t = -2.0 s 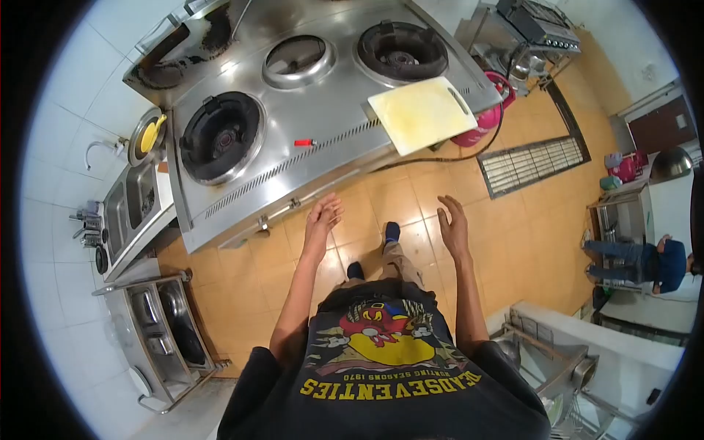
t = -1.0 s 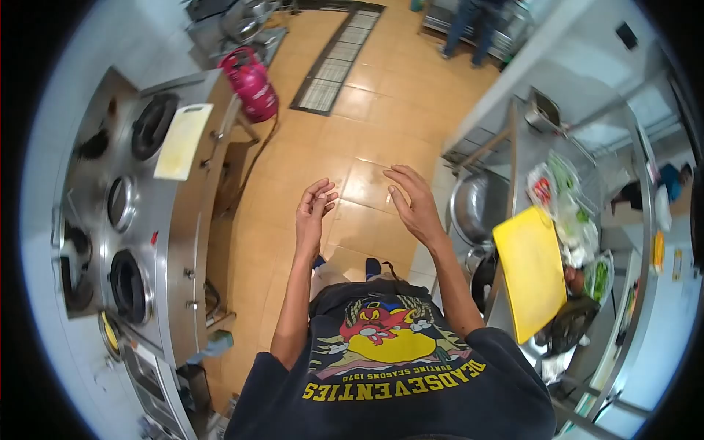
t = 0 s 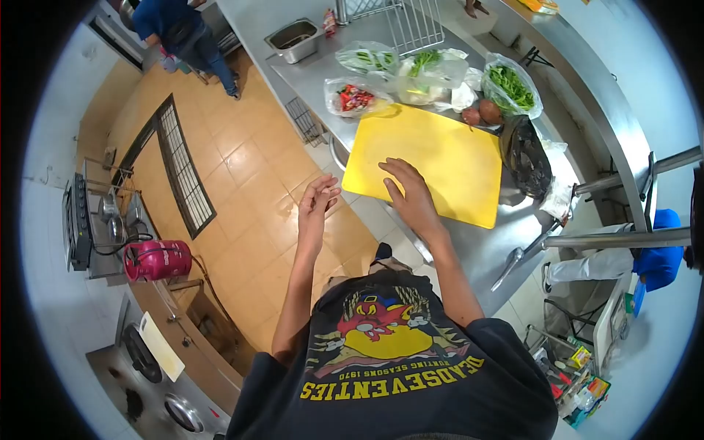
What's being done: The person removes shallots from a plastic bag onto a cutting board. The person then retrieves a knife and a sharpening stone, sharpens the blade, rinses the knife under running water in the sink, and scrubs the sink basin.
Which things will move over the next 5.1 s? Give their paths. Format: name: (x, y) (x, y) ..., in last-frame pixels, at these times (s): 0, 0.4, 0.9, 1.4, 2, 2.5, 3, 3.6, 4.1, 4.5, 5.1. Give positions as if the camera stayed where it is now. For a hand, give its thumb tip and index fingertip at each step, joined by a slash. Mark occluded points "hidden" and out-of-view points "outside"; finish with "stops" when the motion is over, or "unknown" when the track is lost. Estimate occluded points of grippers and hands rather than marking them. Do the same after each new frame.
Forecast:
small clear bag of chilies and shallots: (354, 98) (354, 98) (354, 98) (358, 96) (361, 100) (362, 98) (362, 97) (361, 97) (357, 95) (366, 91) (378, 84)
left hand: (326, 188)/(330, 176) (380, 172)/(383, 159) (355, 113)/(357, 103) (368, 109)/(372, 101) (352, 103)/(353, 95) (355, 108)/(353, 101) (357, 105)/(350, 96) (354, 97)/(351, 94) (347, 87)/(346, 84) (366, 93)/(365, 93) (368, 82)/(368, 81)
right hand: (389, 183)/(384, 168) (436, 180)/(437, 167) (435, 183)/(443, 163) (434, 181)/(445, 162) (444, 177)/(446, 164) (448, 174)/(451, 163) (448, 173)/(450, 163) (450, 176)/(452, 164) (453, 174)/(456, 161) (439, 162)/(441, 152) (514, 143)/(518, 135)

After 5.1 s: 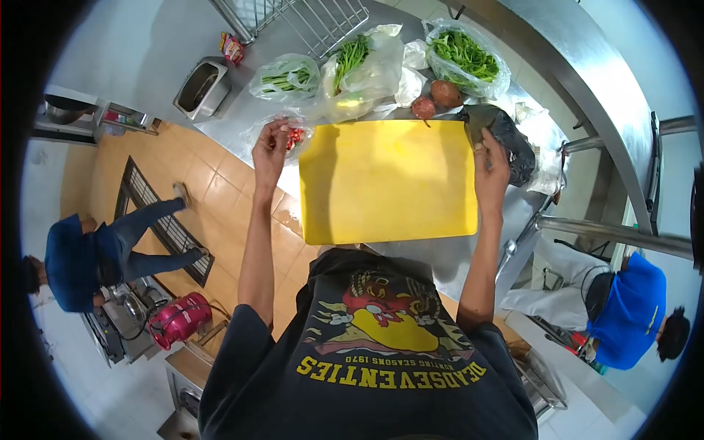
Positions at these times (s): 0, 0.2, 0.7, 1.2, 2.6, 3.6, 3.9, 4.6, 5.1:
small clear bag of chilies and shallots: (290, 136) (274, 136) stops
large clear bag of herbs and groceries: (362, 76) (362, 76) (363, 81) (374, 82) stops
left hand: (284, 127)/(285, 122) (311, 117)/(304, 103) (368, 157)/(366, 146) (329, 115)/(332, 116) (345, 119)/(339, 98) (263, 139)/(268, 132) (257, 125)/(255, 114) (256, 135)/(265, 134) (264, 137)/(264, 130)
right hand: (481, 148)/(485, 133) (463, 142)/(462, 130) (376, 107)/(377, 83) (437, 103)/(435, 95) (387, 99)/(392, 74) (375, 133)/(371, 123) (365, 128)/(363, 117) (296, 127)/(304, 102) (295, 116)/(297, 113)

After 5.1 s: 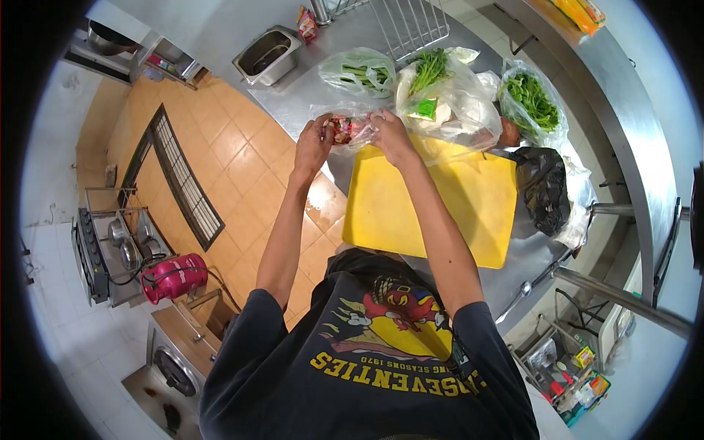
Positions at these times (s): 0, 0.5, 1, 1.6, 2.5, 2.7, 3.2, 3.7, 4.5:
small clear bag of chilies and shallots: (349, 130) (415, 181) (419, 207) (426, 206) (434, 207) (434, 207) (427, 206) (433, 203) (427, 195)
left hand: (330, 124)/(330, 117) (401, 191)/(399, 160) (405, 219)/(399, 185) (405, 213)/(399, 184) (417, 214)/(428, 199) (415, 214)/(423, 198) (412, 201)/(404, 190) (408, 184)/(415, 185) (404, 179)/(407, 172)
right hand: (370, 113)/(369, 110) (445, 173)/(439, 165) (440, 204)/(444, 199) (449, 203)/(445, 194) (452, 198)/(452, 194) (456, 197)/(456, 191) (451, 192)/(442, 192) (461, 190)/(447, 188) (454, 192)/(458, 179)

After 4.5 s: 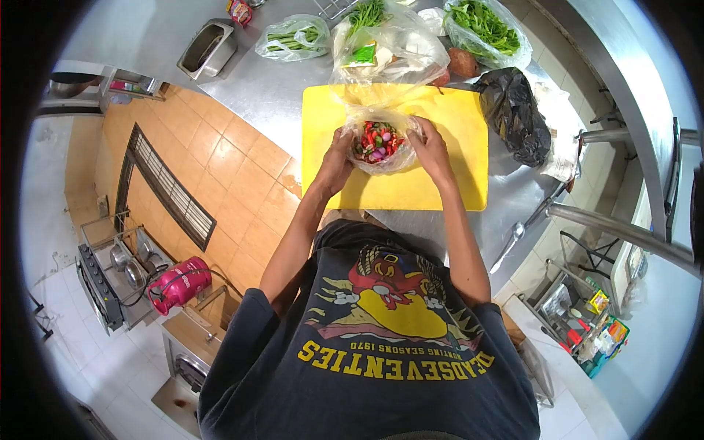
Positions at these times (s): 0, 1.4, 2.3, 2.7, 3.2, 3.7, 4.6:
small clear bag of chilies and shallots: (380, 142) (377, 144) (379, 146) (373, 145) (368, 145) (369, 141) (361, 139)
small peeled shallot: hidden hidden hidden hidden (386, 134) (427, 128) (436, 129)
left hand: (349, 129)/(355, 123) (346, 125)/(371, 127) (376, 160)/(370, 139) (372, 157)/(366, 134) (364, 154)/(347, 127) (356, 155)/(333, 121) (347, 155)/(335, 125)
right hand: (409, 134)/(413, 119) (398, 119)/(389, 118) (400, 126)/(401, 113) (391, 142)/(391, 129) (392, 142)/(390, 130) (425, 134)/(428, 125) (367, 158)/(375, 147)

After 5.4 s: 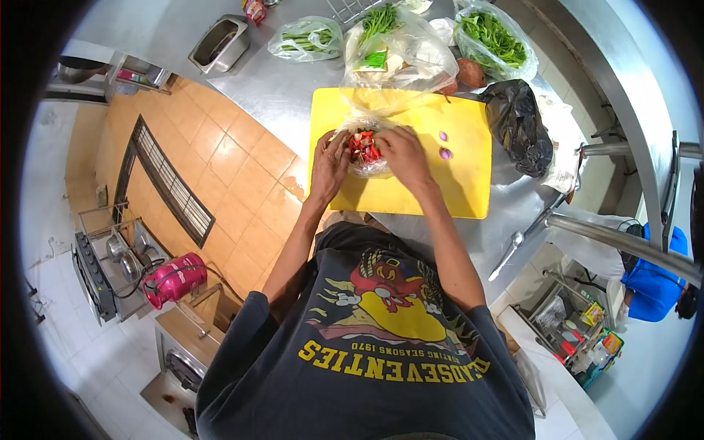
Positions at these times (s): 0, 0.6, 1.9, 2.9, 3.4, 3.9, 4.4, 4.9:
left hand: (346, 154)/(346, 132) (347, 160)/(344, 132) (369, 177)/(354, 136) (360, 171)/(348, 140) (363, 171)/(348, 138) (358, 164)/(347, 135) (350, 147)/(343, 123) (354, 143)/(351, 121)
right hand: (381, 143)/(381, 138) (371, 137)/(371, 132) (385, 159)/(386, 152) (391, 154)/(391, 145) (379, 158)/(383, 151) (393, 147)/(389, 136) (393, 139)/(388, 127) (400, 135)/(393, 122)

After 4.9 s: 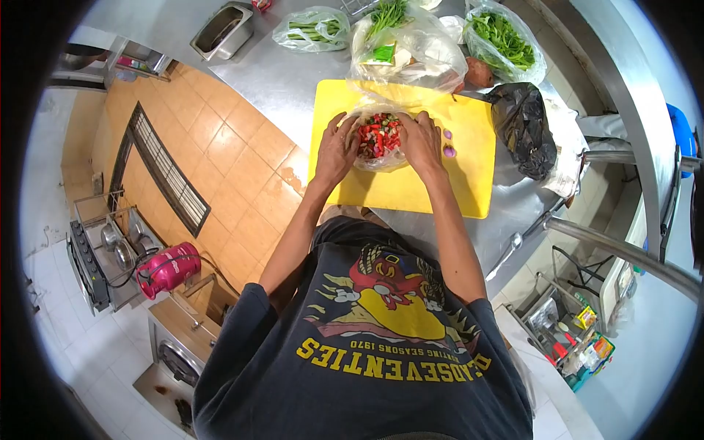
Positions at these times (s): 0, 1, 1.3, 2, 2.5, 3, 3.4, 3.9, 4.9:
small clear bag of chilies and shallots: (380, 137) (380, 145) (373, 141) (361, 142) (304, 88) (298, 78) stops
larger peeled shallot: (449, 152) (449, 152) (449, 152) (449, 152) (449, 152) (450, 151) (450, 151) (435, 151) (400, 141)
left hand: (358, 136)/(356, 114) (369, 127)/(360, 116) (357, 125)/(346, 104) (336, 144)/(338, 118) (277, 94)/(274, 76) (292, 106)/(287, 89) (312, 123)/(314, 100) (393, 148)/(400, 136) (400, 148)/(402, 136)
right hand: (405, 131)/(398, 117) (401, 130)/(396, 119) (399, 135)/(404, 125) (384, 142)/(378, 130) (332, 78)/(332, 70) (437, 139)/(438, 131) (446, 154)/(452, 148) (435, 155)/(439, 141) (538, 228)/(546, 225)

